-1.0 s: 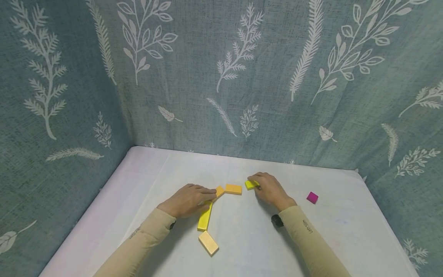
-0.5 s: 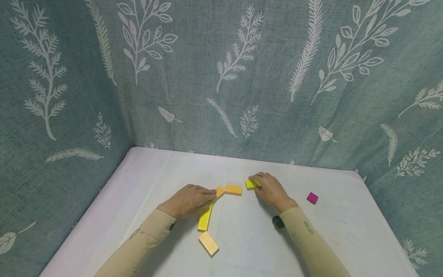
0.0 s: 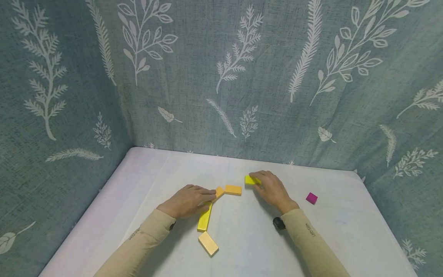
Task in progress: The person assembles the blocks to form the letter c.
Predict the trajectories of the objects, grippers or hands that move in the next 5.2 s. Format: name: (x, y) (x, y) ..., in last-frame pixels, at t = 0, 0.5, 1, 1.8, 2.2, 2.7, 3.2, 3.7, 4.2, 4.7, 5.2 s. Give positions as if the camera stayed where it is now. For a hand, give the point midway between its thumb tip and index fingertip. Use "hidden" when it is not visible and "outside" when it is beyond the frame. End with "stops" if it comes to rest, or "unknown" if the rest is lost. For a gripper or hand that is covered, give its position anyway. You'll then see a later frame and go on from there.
short yellow block: (253, 180) (254, 181) (256, 181) (251, 189) (247, 197) (243, 211) (238, 226) (238, 233) (236, 245) (236, 250) (234, 254)
right hand: (246, 180) (247, 181) (249, 181) (243, 190) (240, 197) (235, 212) (230, 226) (229, 233) (227, 244) (226, 250) (225, 254)

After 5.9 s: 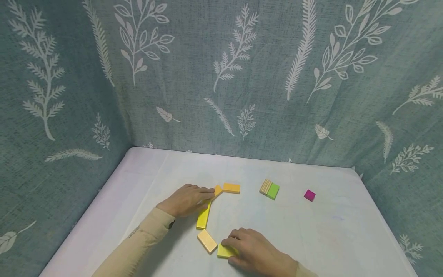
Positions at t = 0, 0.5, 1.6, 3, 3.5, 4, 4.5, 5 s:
right hand: (220, 251) (218, 251) (224, 241) (242, 210) (245, 203) (248, 196) (250, 190) (254, 188)

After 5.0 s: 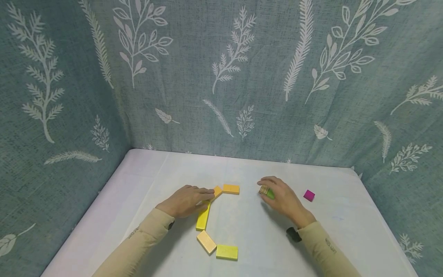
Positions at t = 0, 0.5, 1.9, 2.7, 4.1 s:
striped wooden block: (264, 189) (264, 189) (260, 189) (257, 191) (255, 192)

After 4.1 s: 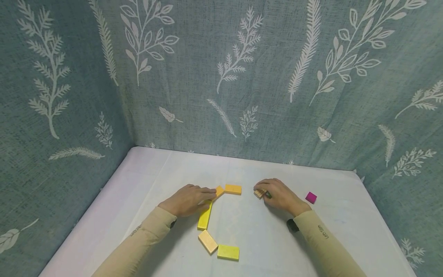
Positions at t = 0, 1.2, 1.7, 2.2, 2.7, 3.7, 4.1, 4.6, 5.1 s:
striped wooden block: (260, 192) (258, 188) (253, 192) (251, 194) stops
right hand: (253, 191) (251, 187) (246, 191) (243, 192) (243, 192) (241, 195) (241, 194) (241, 194) (246, 189)

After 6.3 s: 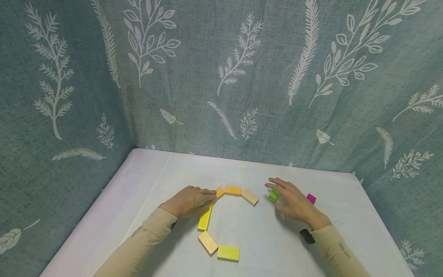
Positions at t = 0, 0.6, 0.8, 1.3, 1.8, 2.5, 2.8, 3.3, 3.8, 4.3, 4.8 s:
green block: (274, 195) (274, 197) (273, 197) (273, 198) (273, 200) (271, 203) (265, 212) (260, 224) (255, 232) (252, 242) (250, 247)
right hand: (265, 193) (266, 196) (266, 196) (265, 197) (265, 198) (263, 204) (259, 213) (254, 223) (249, 232) (245, 241) (243, 245)

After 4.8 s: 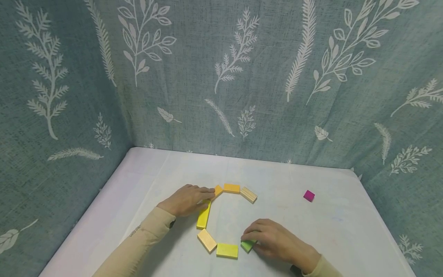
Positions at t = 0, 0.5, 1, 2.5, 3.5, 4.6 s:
right hand: (242, 243) (239, 246) (239, 247) (275, 199) (296, 187) (301, 193)

